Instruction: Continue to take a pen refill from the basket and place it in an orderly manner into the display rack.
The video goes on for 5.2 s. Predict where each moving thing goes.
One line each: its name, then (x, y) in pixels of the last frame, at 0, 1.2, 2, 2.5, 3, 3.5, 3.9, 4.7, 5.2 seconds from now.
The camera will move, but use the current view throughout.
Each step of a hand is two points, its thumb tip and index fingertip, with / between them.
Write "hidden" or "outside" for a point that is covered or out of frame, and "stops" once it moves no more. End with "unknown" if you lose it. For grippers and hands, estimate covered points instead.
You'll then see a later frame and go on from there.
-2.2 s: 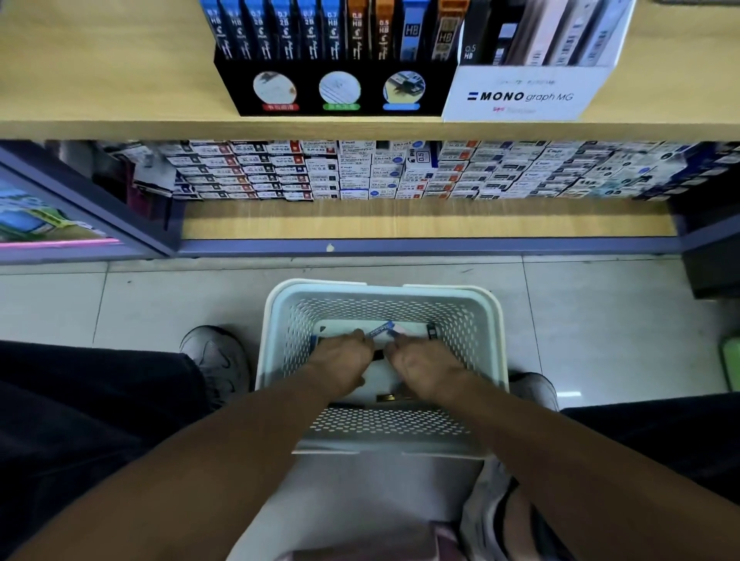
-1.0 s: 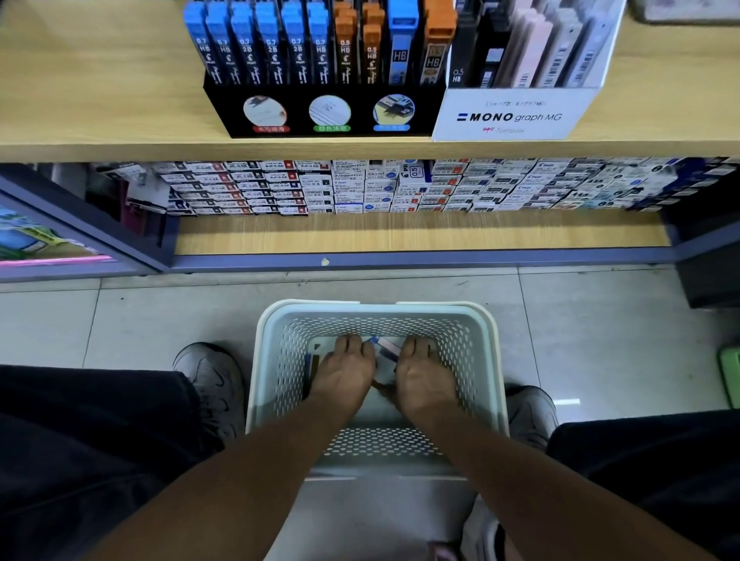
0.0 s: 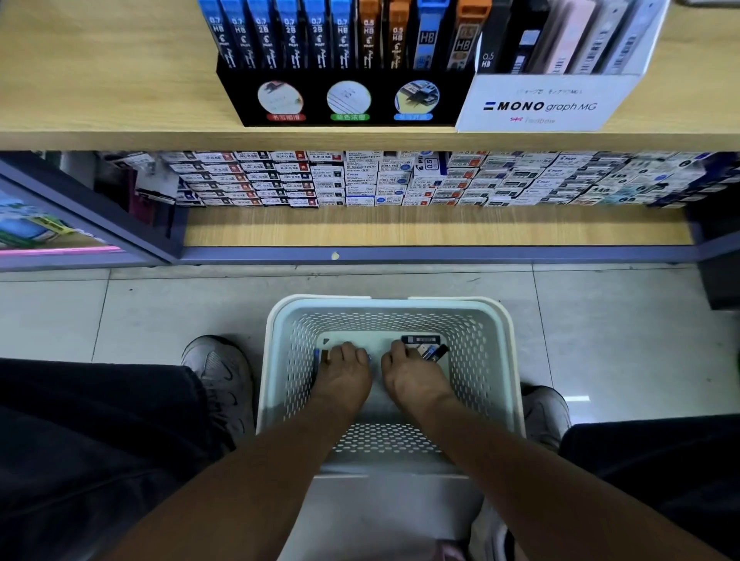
bunch of pencil lead cases: hidden (365, 347) (372, 346) (361, 352) (370, 350) (364, 373) (367, 371) (362, 368) (371, 361)
pale blue lead case: hidden hidden hidden hidden hidden hidden hidden (389, 372) (395, 358)
black MONO lead case: (421, 339) (421, 339) (421, 339) (386, 338) (380, 383) hidden hidden hidden hidden
pink lead case: hidden hidden hidden (368, 384) hidden hidden hidden hidden (370, 401)
left hand: (352, 380)/(344, 376) (373, 362)/(372, 365) (392, 342)/(385, 358) (372, 353)/(369, 361) (392, 351)/(381, 359) (372, 377)/(363, 373) (376, 378)/(370, 376) (373, 371)/(371, 375) (389, 362)/(388, 369)
right hand: (402, 371)/(394, 350) (413, 357)/(426, 338) (377, 373)/(387, 355) (401, 351)/(400, 340) (402, 374)/(394, 379) (432, 372)/(428, 350) (424, 383)/(417, 352) (407, 379)/(403, 368) (388, 382)/(401, 374)

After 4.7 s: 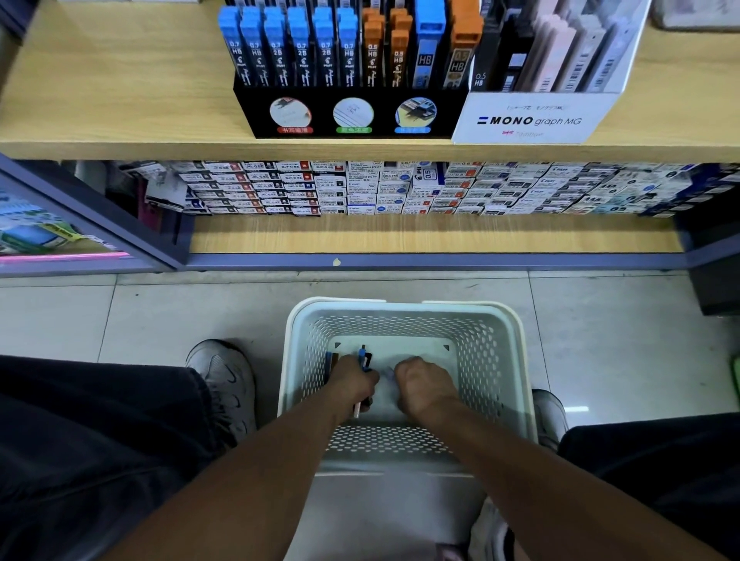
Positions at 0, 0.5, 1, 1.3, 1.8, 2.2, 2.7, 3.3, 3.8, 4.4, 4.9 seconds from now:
bunch of pencil lead cases: (363, 372) (372, 364) (380, 339) (396, 163) outside outside outside outside outside outside outside
black lead case: hidden (413, 406) (406, 380) (449, 230) outside outside outside outside outside (508, 54) (528, 40)
pale blue lead case: (390, 376) (396, 362) (415, 323) (456, 161) outside outside outside outside outside outside outside
pink lead case: hidden (371, 400) (376, 382) (372, 246) outside outside outside outside outside outside outside
left hand: (374, 375)/(372, 379) (390, 365)/(389, 372) (420, 329)/(413, 334) (479, 156)/(465, 183) outside outside outside outside outside outside outside
right hand: (407, 383)/(403, 372) (389, 385)/(402, 377) (406, 356)/(411, 349) (489, 237)/(483, 201) outside outside outside outside outside (498, 42)/(504, 25) outside

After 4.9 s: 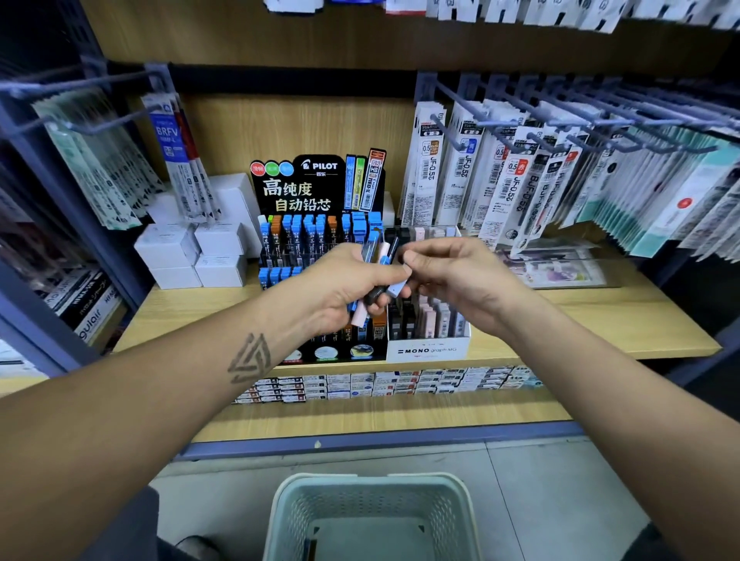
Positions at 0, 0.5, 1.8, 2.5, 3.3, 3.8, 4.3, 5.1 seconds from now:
bunch of pencil lead cases: (372, 275) (366, 281) (400, 251) (399, 263) (392, 266) (372, 268) (349, 241) (345, 241)
pale blue lead case: (398, 285) (411, 269) (471, 228) (457, 240) hidden hidden hidden hidden
black MONO lead case: (375, 294) (368, 294) (405, 264) (405, 271) (404, 270) (413, 258) (434, 224) (407, 219)
pink lead case: (361, 313) (354, 314) (399, 286) (398, 292) (395, 296) (369, 298) (347, 269) (344, 269)
left hand: (409, 275)/(406, 276) (399, 285)/(400, 279) (433, 246)/(428, 247) (431, 254)/(428, 254) (426, 240)/(425, 253) (409, 257)/(411, 266) (379, 230)/(371, 232) (374, 229)/(365, 230)
right hand: (409, 262)/(402, 256) (426, 265)/(419, 248) (499, 223)/(494, 210) (460, 227)/(456, 221) (418, 262)/(411, 250) (431, 252)/(430, 238) (443, 215)/(445, 203) (408, 215)/(406, 208)

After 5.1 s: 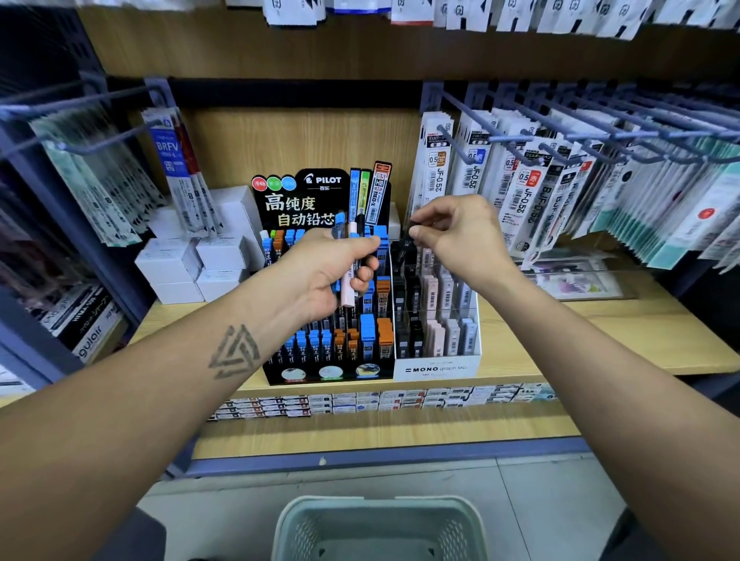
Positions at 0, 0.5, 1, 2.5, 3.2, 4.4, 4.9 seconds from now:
bunch of pencil lead cases: (349, 259) (359, 259) (364, 266) (372, 270) (372, 273) (378, 281) (367, 267)
black MONO lead case: (413, 235) (426, 288) (431, 316) (433, 254) (428, 254) (433, 246) (430, 254)
pink lead case: (348, 288) (357, 291) (363, 297) (370, 297) (368, 301) (374, 306) (365, 296)
left hand: (379, 246)/(370, 248) (388, 250)/(381, 251) (396, 256)/(388, 255) (404, 255)/(395, 257) (406, 264)/(397, 266) (409, 267)/(398, 266) (398, 255)/(381, 251)
right hand: (414, 230)/(412, 223) (428, 277)/(425, 270) (433, 311)/(429, 306) (435, 242)/(431, 234) (441, 233)/(433, 225) (455, 232)/(452, 217) (440, 239)/(433, 235)

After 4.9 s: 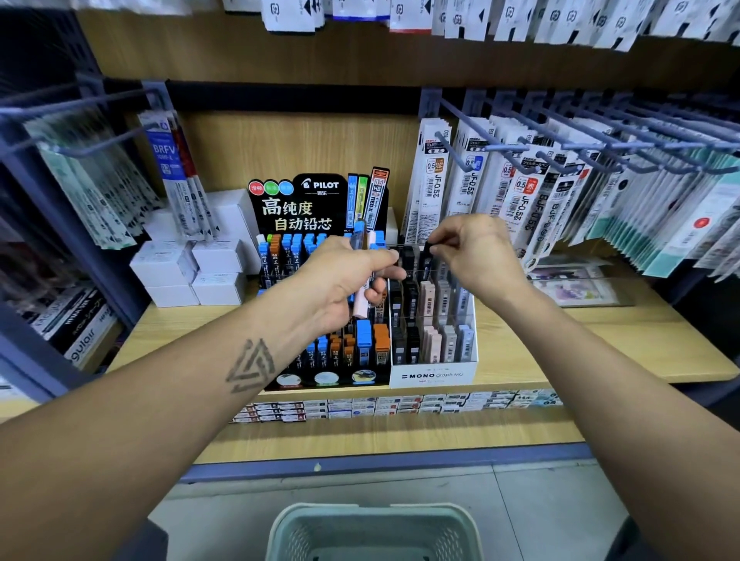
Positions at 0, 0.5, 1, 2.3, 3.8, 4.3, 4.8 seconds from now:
bunch of pencil lead cases: (363, 273) (365, 274) (376, 291) (383, 284) (385, 293) (399, 307) (396, 305)
pink lead case: (361, 302) (363, 303) (368, 313) (433, 237) (433, 344) stops
left hand: (394, 261)/(377, 257) (396, 262)/(382, 259) (417, 264)/(412, 285) (393, 246)/(399, 258) (405, 255)/(403, 272) (426, 259)/(429, 294) (429, 261)/(435, 292)
right hand: (436, 245)/(429, 241) (433, 252)/(425, 249) (424, 243)/(418, 239) (448, 234)/(447, 224) (429, 352)/(433, 342) (426, 289)/(424, 272) (422, 280)/(415, 261)

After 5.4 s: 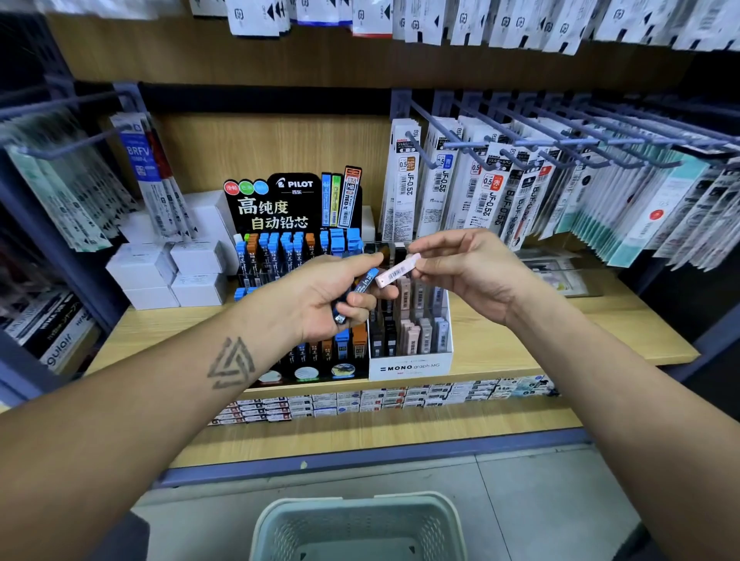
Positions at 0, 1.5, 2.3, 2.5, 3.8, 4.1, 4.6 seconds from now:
bunch of pencil lead cases: (356, 291) (354, 284) (355, 287) (356, 287) (349, 299) (295, 228) (204, 251)
pink lead case: (398, 271) (404, 291) (405, 293) stops
blue-capped lead case: (364, 283) (362, 278) (361, 281) (364, 281) (387, 266) (360, 270) (301, 271)
left hand: (383, 262)/(390, 278) (371, 254)/(378, 274) (374, 257)/(382, 278) (374, 256)/(383, 278) (376, 261)/(386, 285) (316, 234)/(323, 247) (247, 230)/(240, 247)
right hand: (419, 270)/(411, 253) (419, 288)/(400, 280) (414, 288)/(406, 282) (415, 283)/(404, 271) (407, 250)/(411, 239) (376, 256)/(378, 244) (311, 244)/(313, 234)

